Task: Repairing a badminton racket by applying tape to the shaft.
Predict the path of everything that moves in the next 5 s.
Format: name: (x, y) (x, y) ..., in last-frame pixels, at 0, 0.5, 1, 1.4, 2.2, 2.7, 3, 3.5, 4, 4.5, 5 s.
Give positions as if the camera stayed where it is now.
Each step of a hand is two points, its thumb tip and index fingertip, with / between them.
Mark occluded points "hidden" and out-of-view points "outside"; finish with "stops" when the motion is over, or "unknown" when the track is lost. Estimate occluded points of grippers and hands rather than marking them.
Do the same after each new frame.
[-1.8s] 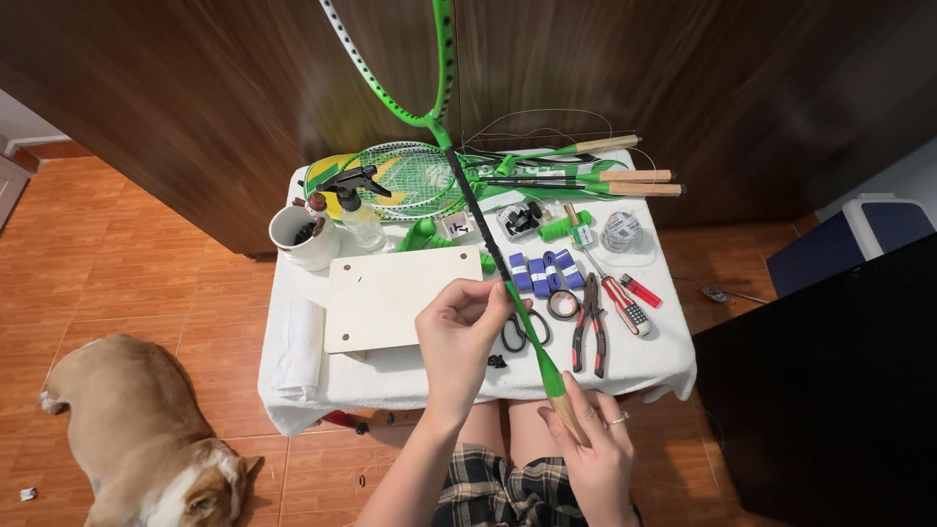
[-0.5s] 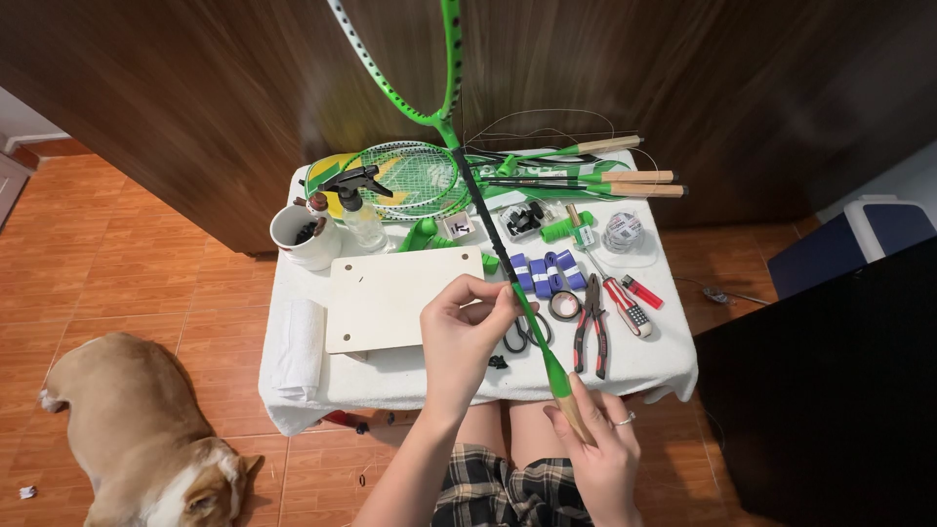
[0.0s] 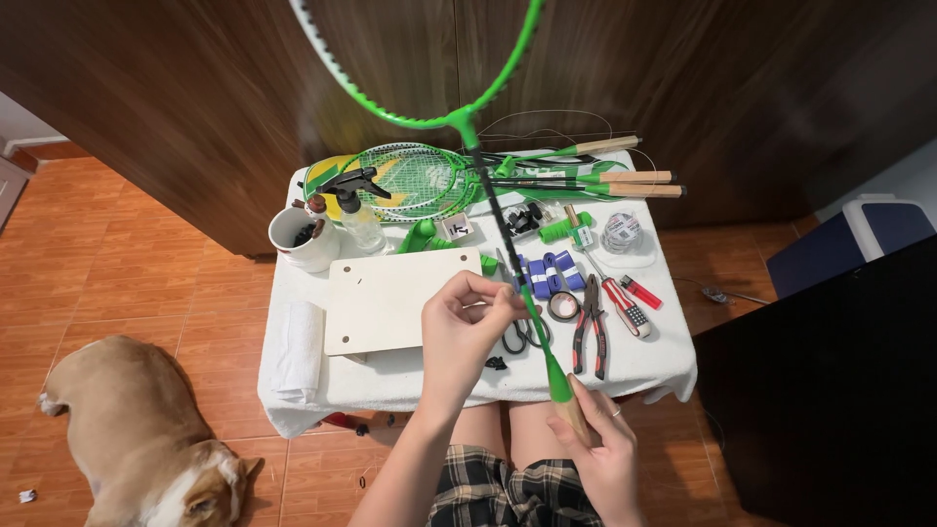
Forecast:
unstrung green and white badminton racket: (482, 173) (461, 180) (475, 175) (476, 172) (479, 168) (479, 172) (473, 172) (463, 175) (490, 164) (507, 171) (501, 187)
left hand: (509, 294)/(507, 297) (515, 293)/(509, 300) (513, 296)/(512, 293) (512, 294)/(512, 278) (510, 282)/(511, 286) (513, 288)/(517, 276) (513, 290)/(509, 278) (509, 290)/(498, 298) (513, 292)/(522, 299) (527, 299)/(529, 284) (529, 306)/(529, 304)
right hand: (552, 421)/(573, 376) (565, 409)/(581, 374) (560, 423)/(570, 378) (553, 421)/(570, 375) (556, 427)/(563, 380) (553, 415)/(573, 373) (554, 417)/(576, 373) (565, 429)/(568, 383) (610, 424)/(554, 403) (560, 424)/(552, 389) (579, 412)/(561, 384)

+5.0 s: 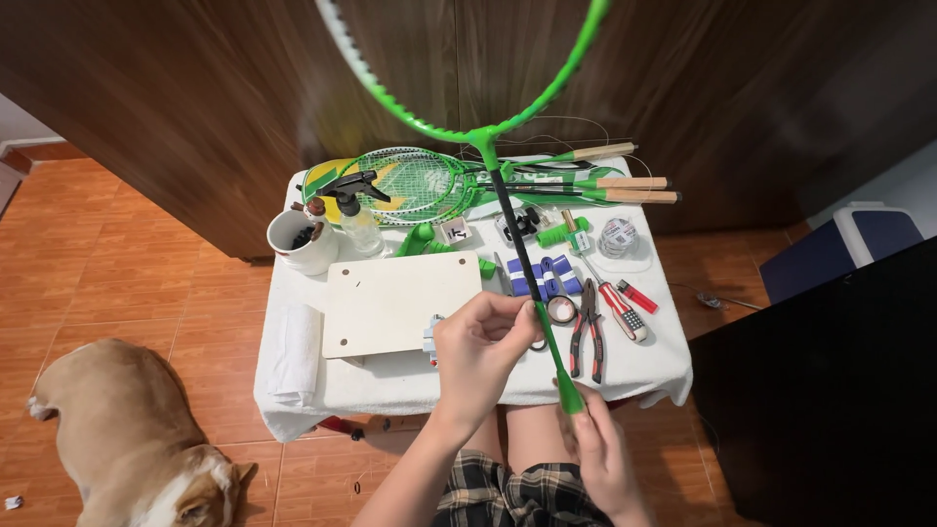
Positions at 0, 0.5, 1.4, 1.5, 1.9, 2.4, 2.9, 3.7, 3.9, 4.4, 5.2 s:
unstrung green and white badminton racket: (502, 190) (507, 186) (519, 194) (516, 197) (517, 196) (545, 187) (535, 196) (550, 194) (584, 187) (557, 196) (528, 191)
strip of black tape: (533, 299) (538, 302) (550, 301) (547, 302) (543, 303) (559, 317) (552, 299) (558, 304) (579, 301) (565, 303) (545, 290)
left hand: (532, 309)/(531, 306) (526, 303)/(529, 309) (546, 313)/(545, 305) (542, 312)/(544, 310) (530, 299)/(534, 302) (552, 348)/(557, 305) (548, 310)/(549, 302) (546, 318)/(557, 297) (540, 336)/(549, 303) (553, 328)/(549, 299) (536, 297)/(544, 287)
right hand: (580, 414)/(561, 387) (594, 418)/(556, 438) (569, 403)/(579, 363) (568, 398)/(573, 365) (582, 405)/(550, 378) (611, 405)/(567, 391) (577, 386)/(563, 347) (599, 372)/(568, 337) (618, 367)/(586, 336) (605, 381)/(566, 352) (581, 360)/(547, 336)

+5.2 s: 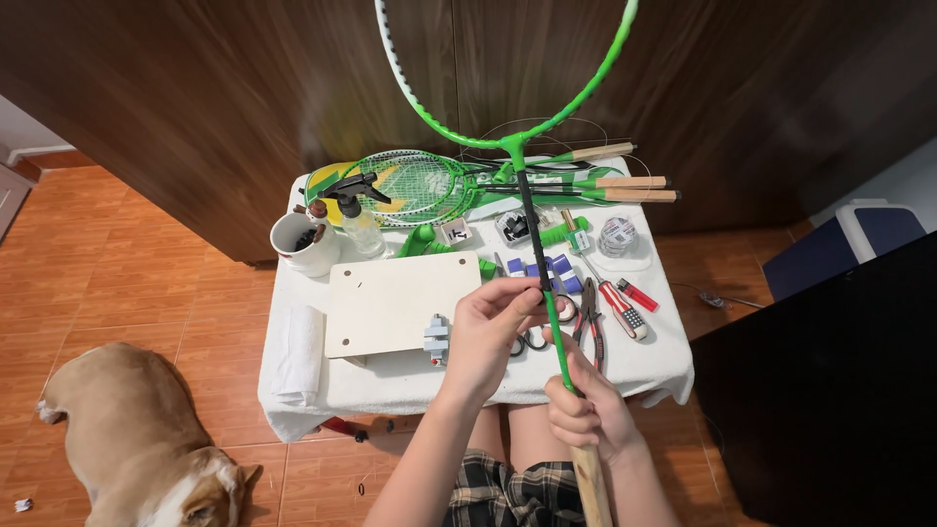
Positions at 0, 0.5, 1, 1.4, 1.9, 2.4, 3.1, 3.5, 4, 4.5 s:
unstrung green and white badminton racket: (526, 190) (511, 191) (497, 205) (511, 197) (516, 201) (506, 213) (523, 209) (521, 213) (508, 212) (510, 212)
strip of black tape: (543, 287) (525, 280) (514, 285) (529, 293) stops
left hand: (534, 294)/(542, 284) (518, 286)/(528, 278) (508, 282)/(517, 286) (518, 298)/(534, 279) (526, 299)/(537, 290) (520, 295)/(529, 294) (514, 303)/(533, 297) (539, 322)/(536, 298) (516, 299)/(521, 304) (517, 294)/(531, 304)
right hand: (579, 357)/(546, 333) (537, 356)/(530, 322) (548, 361)/(514, 364) (568, 353)/(538, 359) (575, 357)/(535, 368) (540, 364)/(549, 343) (559, 359)/(536, 354) (558, 367)/(537, 357) (539, 368)/(518, 363) (571, 354)/(545, 374)

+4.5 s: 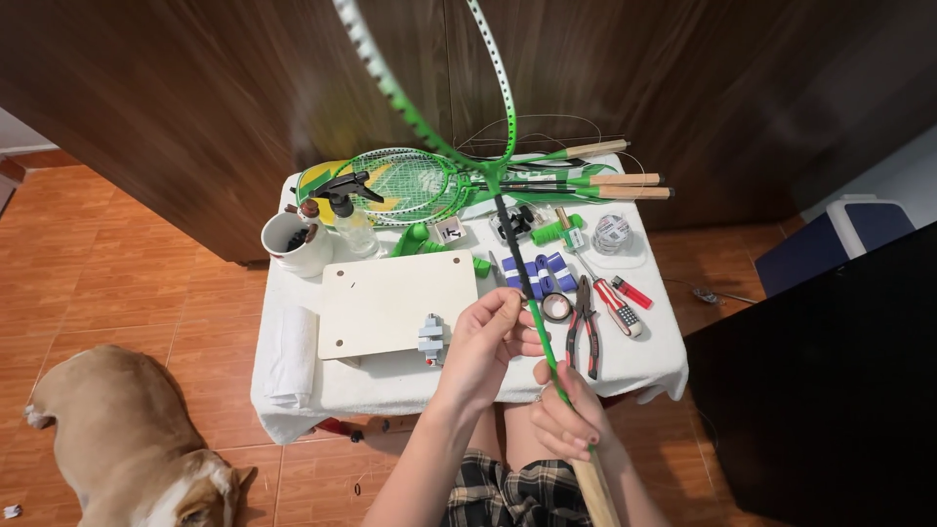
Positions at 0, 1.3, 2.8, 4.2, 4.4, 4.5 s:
unstrung green and white badminton racket: (504, 214) (523, 213) (495, 220) stops
left hand: (512, 297)/(526, 307) (521, 314)/(518, 283) (497, 296)/(507, 305) (519, 318)/(518, 316) stops
right hand: (567, 357)/(541, 377) (568, 368)/(525, 384) (546, 365)/(521, 371) (547, 376)/(526, 380) (557, 380)/(531, 392) (564, 378)/(533, 393)

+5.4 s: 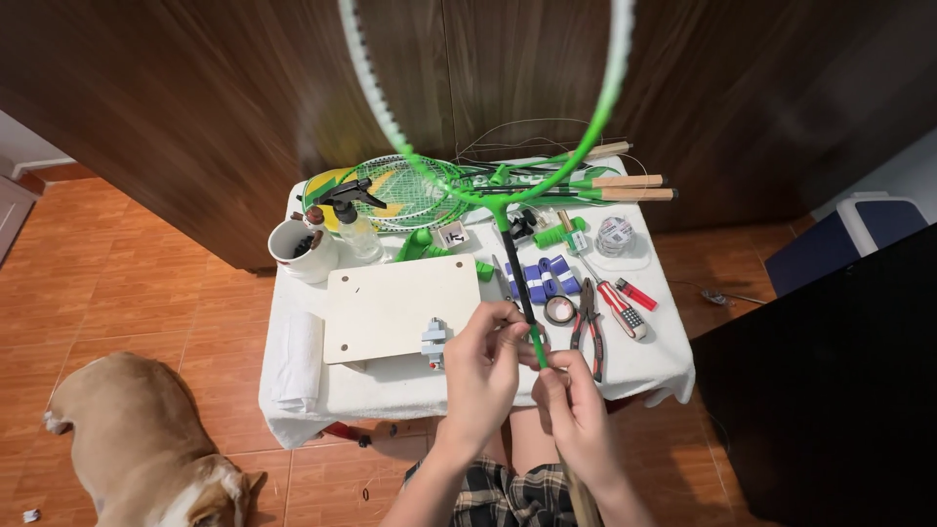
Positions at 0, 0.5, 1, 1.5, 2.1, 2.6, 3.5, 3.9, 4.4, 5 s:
unstrung green and white badminton racket: (509, 244) (504, 239) (488, 256) (527, 239) (498, 244) (517, 237) (502, 244) (503, 246) (495, 247) (516, 235)
strip of black tape: (527, 324) (522, 317) (514, 331) (545, 311) (527, 319) stops
left hand: (517, 324)/(520, 319) (513, 304)/(515, 306) (533, 311)/(533, 305) (479, 288)/(517, 263) (542, 335)/(493, 281) (531, 350)/(520, 311) (518, 329)/(512, 306) (523, 326)/(517, 307) (519, 323)/(516, 318) (516, 323)/(524, 291)
right hand: (545, 372)/(533, 371) (557, 370)/(530, 386) (550, 384)/(526, 407) (570, 370)/(551, 374) (544, 366)/(548, 355) (546, 371)/(550, 364) (546, 374)/(550, 364) (550, 375)/(556, 357) (544, 379)/(544, 369) (550, 373)/(547, 369)

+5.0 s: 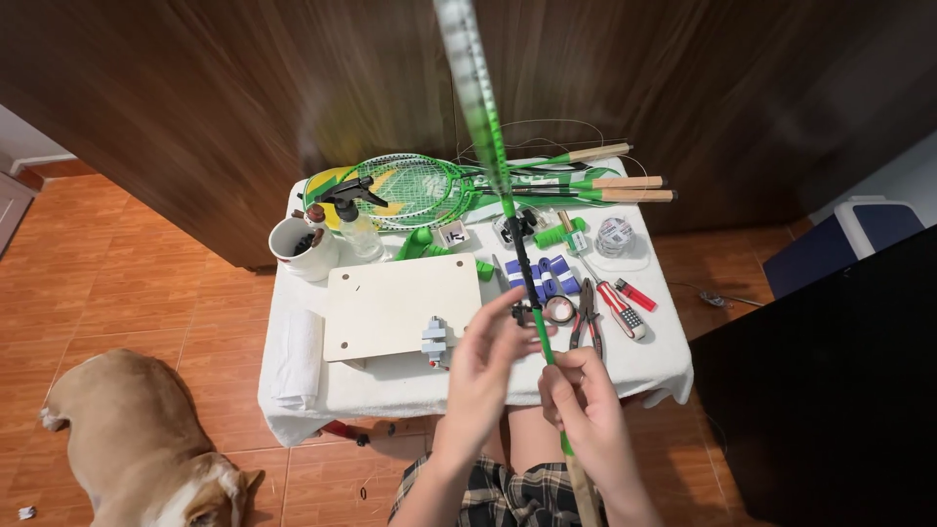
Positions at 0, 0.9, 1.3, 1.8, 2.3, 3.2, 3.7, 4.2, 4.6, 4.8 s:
unstrung green and white badminton racket: (517, 234) (505, 246) (517, 235) (516, 237) (431, 231) (450, 243) (505, 255) (536, 269) (548, 256) (526, 241)
strip of black tape: (524, 312) (501, 308) (522, 307) (517, 310) (458, 311) (469, 323) (498, 330) (516, 329) (523, 320) (517, 308)
left hand: (516, 322)/(524, 290) (515, 335)/(522, 338) (511, 334)/(530, 350) (504, 331)/(522, 358) (441, 325)/(464, 354) (453, 338)/(478, 362) (490, 348)/(511, 367) (515, 347)/(522, 351) (524, 336)/(527, 337) (517, 331)/(528, 325)
right hand: (549, 372)/(547, 368) (522, 317)/(519, 309) (532, 311)/(527, 311) (535, 309)/(525, 307) (526, 306)/(529, 298) (508, 372)/(494, 355) (512, 331)/(501, 316) (524, 340)/(523, 339) (530, 342)/(530, 338) (500, 394)/(519, 329)

